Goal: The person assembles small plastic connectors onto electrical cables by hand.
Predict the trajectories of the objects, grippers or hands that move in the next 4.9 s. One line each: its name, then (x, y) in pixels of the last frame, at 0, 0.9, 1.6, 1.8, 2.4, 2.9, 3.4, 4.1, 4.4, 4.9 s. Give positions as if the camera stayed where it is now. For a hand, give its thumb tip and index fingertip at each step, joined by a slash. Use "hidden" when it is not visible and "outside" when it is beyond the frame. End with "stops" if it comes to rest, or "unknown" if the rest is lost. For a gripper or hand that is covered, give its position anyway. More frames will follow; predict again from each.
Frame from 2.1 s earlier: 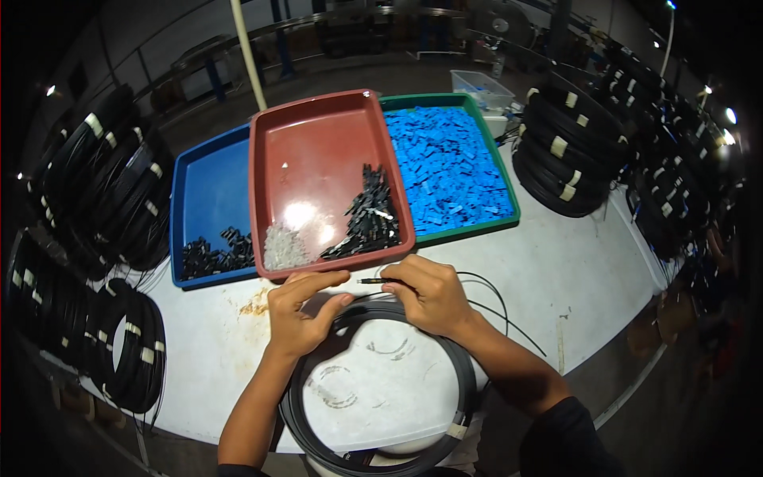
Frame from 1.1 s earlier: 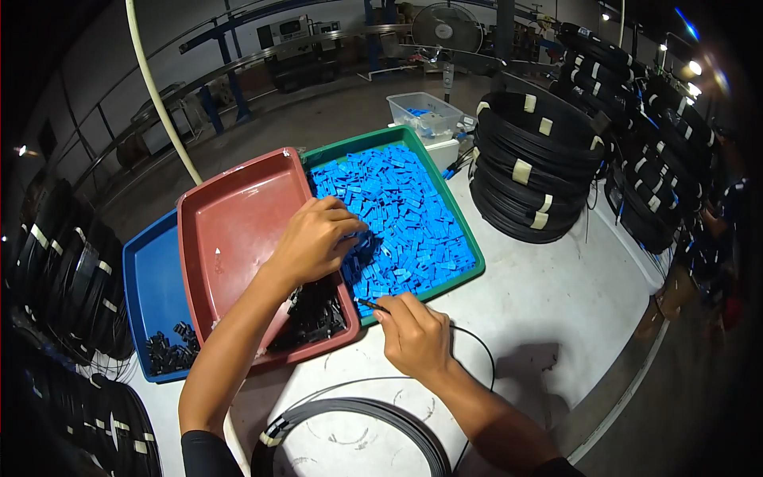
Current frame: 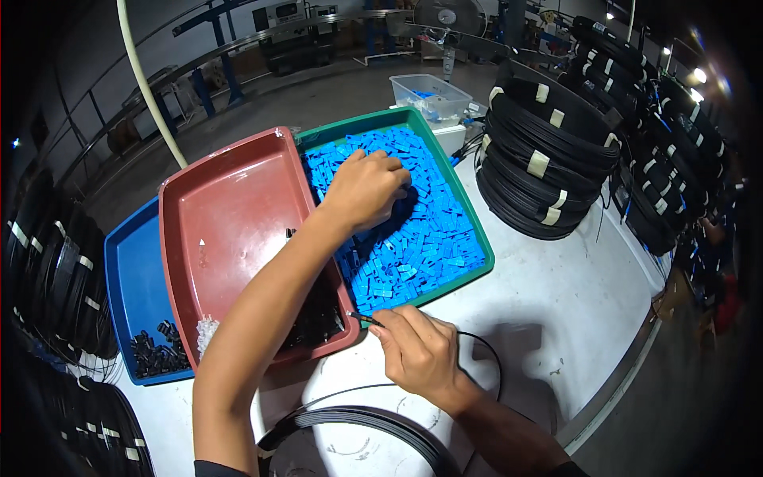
coiled black cable with black connector end: (352, 415) (331, 411) (315, 417) (314, 419) (310, 424) (311, 430) (311, 430) (309, 428) (313, 419) (311, 422)
small blue connector housing: hidden (289, 275) (295, 374) hidden hidden hidden hidden hidden (282, 396) (289, 395)
left hand: (397, 193)/(397, 188) (298, 292)/(298, 252) (290, 382)/(290, 362) (302, 397)/(303, 386) (307, 409)/(304, 398) (297, 408)/(302, 407) (288, 407)/(303, 407) (297, 407)/(297, 403) (289, 399)/(264, 373) (296, 402)/(271, 377)
right hand: (377, 330)/(378, 317) (361, 336)/(359, 327) (337, 391)/(331, 382) (336, 399)/(330, 390) (331, 414)/(319, 407) (329, 426)/(312, 418) (330, 432)/(312, 420) (326, 423)/(315, 413) (338, 387)/(333, 377) (334, 395)/(327, 386)

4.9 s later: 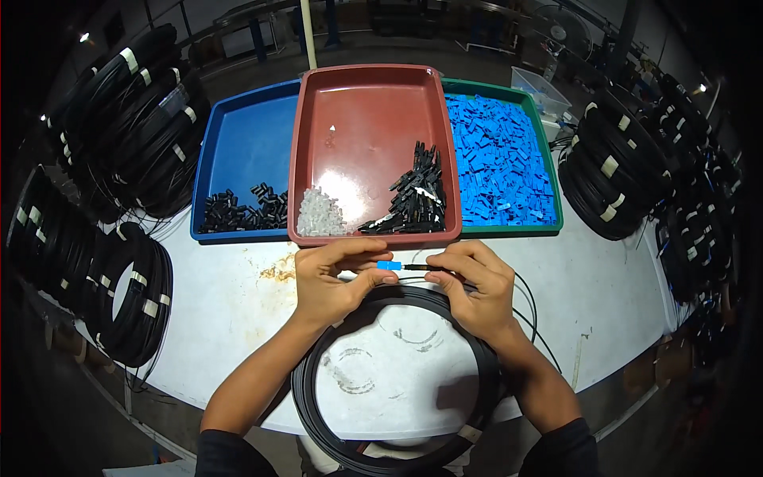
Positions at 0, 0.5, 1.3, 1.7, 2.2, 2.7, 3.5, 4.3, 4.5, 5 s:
coiled black cable with black connector end: (399, 296) (411, 297) (418, 304) (415, 302) (417, 304) (412, 315) (422, 312) stops
small blue connector housing: (389, 265) (402, 278) (401, 292) (400, 289) hidden hidden hidden (385, 297) hidden hidden
left hand: (390, 275)/(381, 243) (402, 285)/(399, 269) (408, 298)/(402, 226) (405, 294)/(404, 227) (402, 296)/(410, 282) (396, 310)/(404, 301) (400, 309)/(409, 299) (406, 299)/(407, 289) (405, 314)/(412, 304) (404, 309)/(414, 300)
right hand: (431, 274)/(432, 260) (432, 278)/(434, 268) (447, 285)/(433, 281) (443, 283)/(434, 280) (428, 295)/(436, 290) (422, 301)/(423, 299) (432, 296)/(427, 295) stops

